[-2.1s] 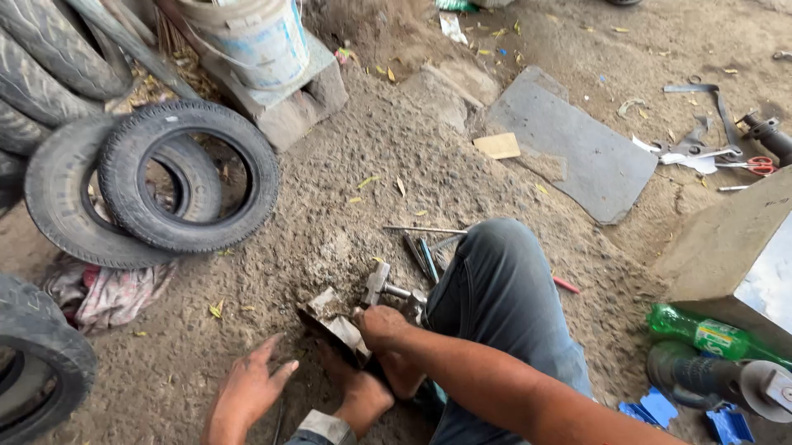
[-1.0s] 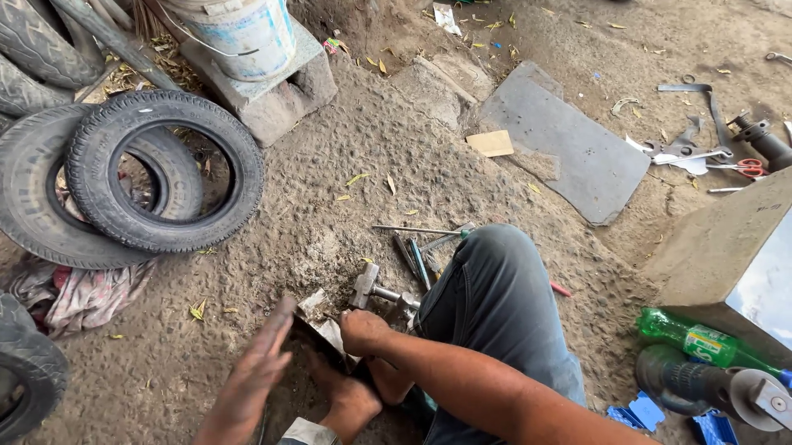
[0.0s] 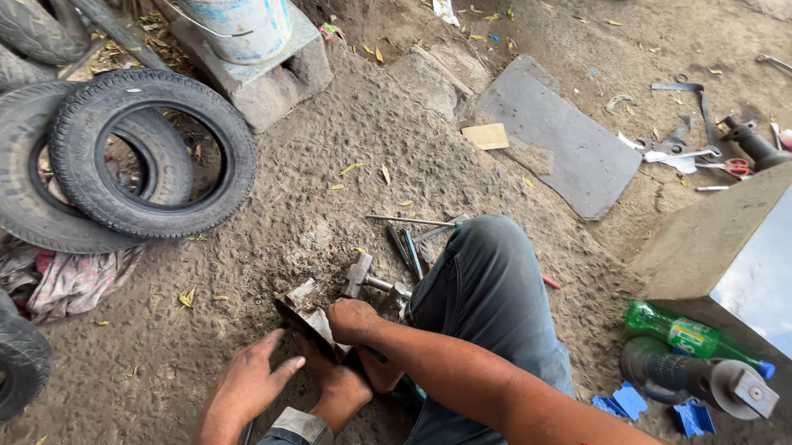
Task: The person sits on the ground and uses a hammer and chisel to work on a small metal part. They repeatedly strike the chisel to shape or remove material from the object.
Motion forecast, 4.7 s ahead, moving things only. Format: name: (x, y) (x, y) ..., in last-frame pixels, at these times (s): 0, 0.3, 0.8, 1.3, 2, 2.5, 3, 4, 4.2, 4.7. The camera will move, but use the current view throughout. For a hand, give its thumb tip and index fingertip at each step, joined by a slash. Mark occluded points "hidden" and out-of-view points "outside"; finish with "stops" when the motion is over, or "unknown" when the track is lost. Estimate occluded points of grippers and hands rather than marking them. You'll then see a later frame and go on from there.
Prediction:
left hand: (300, 360)/(276, 331) (292, 333)/(242, 292) (303, 368)/(290, 328) (309, 366)/(290, 324) (294, 364)/(293, 351) (290, 343)/(277, 313) (282, 360)/(289, 344) (308, 362)/(303, 309) (278, 314)/(220, 269) (259, 364)/(242, 321)
right hand: (343, 325)/(343, 326) (335, 328)/(336, 324) (336, 334)/(338, 325) (336, 344)/(336, 326) (326, 335)/(327, 325) (329, 334)/(326, 317) (338, 336)/(339, 320) (337, 327)/(336, 316) (338, 330)/(338, 317) (336, 318)/(338, 315)

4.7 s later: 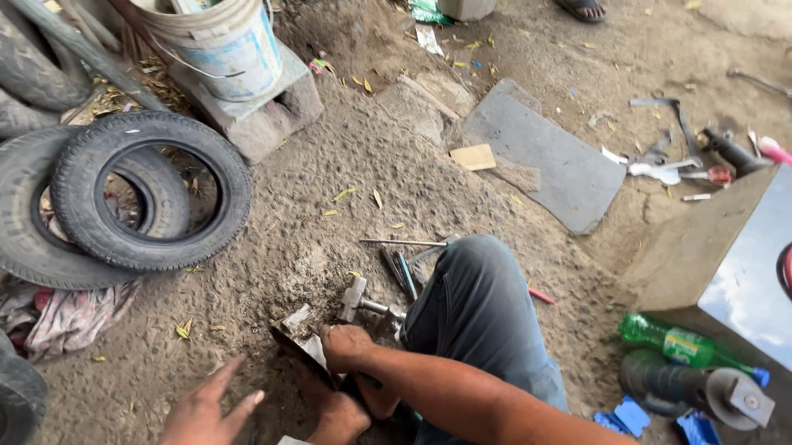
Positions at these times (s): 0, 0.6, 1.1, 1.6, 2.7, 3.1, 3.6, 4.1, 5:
yellow-shafted screwdriver with dark green handle: (350, 360) (364, 350) (355, 361) (354, 357) (319, 360) (310, 362) (306, 355) (310, 345) (328, 354)
left hand: (260, 398)/(241, 355) (288, 414)/(284, 376) (200, 393)/(199, 379) (204, 398)/(200, 382) (271, 411)/(233, 380) (323, 413)/(281, 373) (324, 393)/(298, 369) (329, 388)/(312, 379) (327, 384)/(322, 377)
right hand: (336, 346)/(338, 343) (340, 344)/(339, 339) (337, 345)/(342, 347) (347, 355)/(339, 336) (313, 363)/(326, 343) (304, 364)/(309, 348) (305, 351)/(312, 337) (299, 354)/(306, 338) (322, 348)/(334, 335)

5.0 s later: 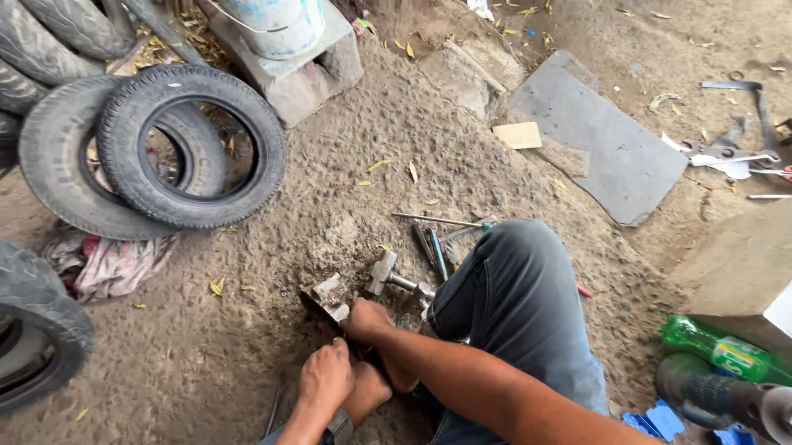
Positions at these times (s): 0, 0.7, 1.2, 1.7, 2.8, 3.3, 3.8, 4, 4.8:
yellow-shafted screwdriver with dark green handle: (348, 329) (340, 333) (334, 329) (345, 327) (386, 299) (370, 306) (354, 312) (357, 310) (372, 301)
left hand: (346, 358)/(341, 351) (335, 364)/(328, 354) (339, 365)/(329, 353) (346, 362)/(334, 346) (343, 416)/(315, 398) unknown
right hand: (343, 323)/(355, 311) (329, 328)/(339, 322) (331, 332)/(344, 329) (331, 328)/(349, 326) (377, 306)/(382, 308) unknown

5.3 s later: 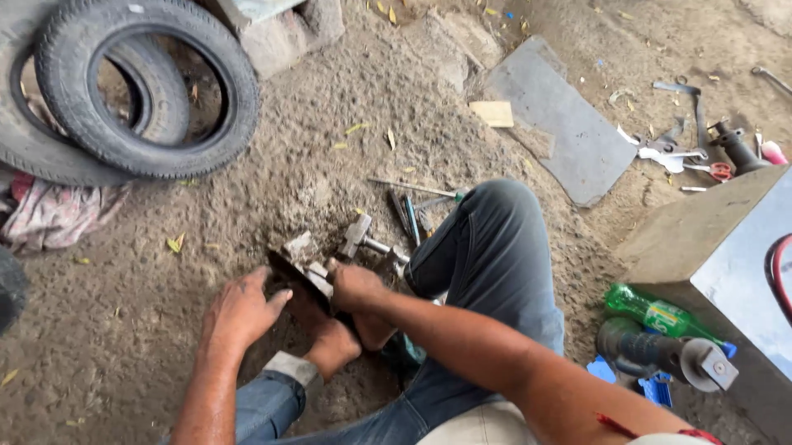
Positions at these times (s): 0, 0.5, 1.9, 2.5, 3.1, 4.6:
left hand: (289, 293)/(265, 269) (283, 290)/(260, 269) (288, 313)/(271, 277) (286, 314)/(264, 279) (285, 302)/(267, 269) (296, 310)/(281, 281)
right hand: (340, 297)/(345, 285) (336, 291)/(340, 283) (372, 285)/(365, 281) (351, 286)/(360, 272) (342, 295)/(353, 289) (350, 289)/(343, 273)

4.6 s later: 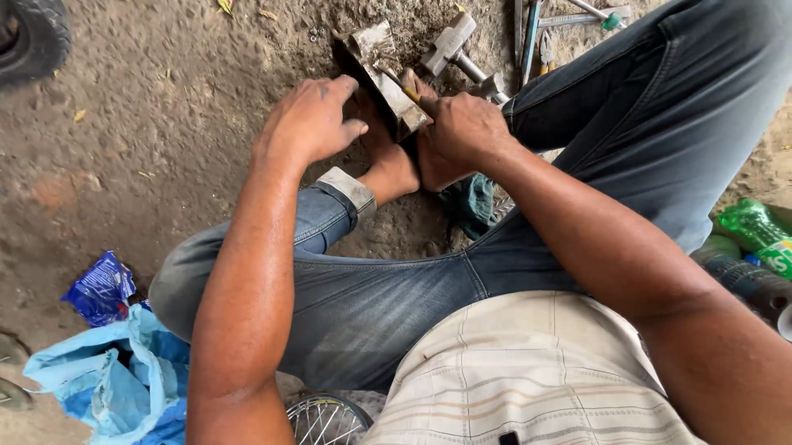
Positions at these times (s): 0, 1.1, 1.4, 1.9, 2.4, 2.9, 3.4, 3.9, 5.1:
yellow-shafted screwdriver with dark green handle: (418, 100) (410, 104) (418, 97) (415, 99) (428, 72) (439, 90) (437, 69) (414, 112) (421, 106)
right hand: (431, 127)/(425, 105) (428, 130)/(415, 105) (439, 113)/(439, 105) (432, 126)/(433, 96) (431, 90)/(433, 77) (473, 103)/(451, 87) (463, 74)/(454, 64) (439, 131)/(440, 101) (435, 136)/(434, 109)

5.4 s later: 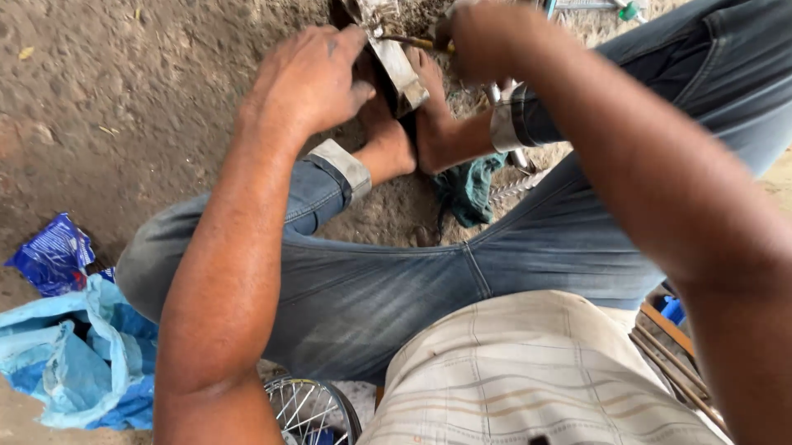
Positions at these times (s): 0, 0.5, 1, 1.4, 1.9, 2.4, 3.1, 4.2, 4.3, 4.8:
yellow-shafted screwdriver with dark green handle: (439, 46) (419, 70) (419, 81) (418, 90) (443, 61) (414, 76) (405, 88) (412, 56) (438, 46) (427, 65)
left hand: (365, 100)/(351, 58) (354, 93)/(342, 61) (363, 93)/(348, 54) (361, 89)/(346, 49) (347, 84)/(329, 48) (343, 84)/(322, 43) (345, 84)/(324, 51) (345, 89)/(326, 51) (345, 90)/(326, 48) (349, 94)/(332, 44)
right hand: (461, 73)/(445, 56) (429, 110)/(437, 81) (452, 102)/(443, 77) (418, 122)/(416, 87) (462, 82)/(448, 62) (440, 105)/(420, 63) (442, 143)/(408, 54) (435, 81)/(427, 53) (444, 75)/(441, 54) (444, 79)/(442, 68)

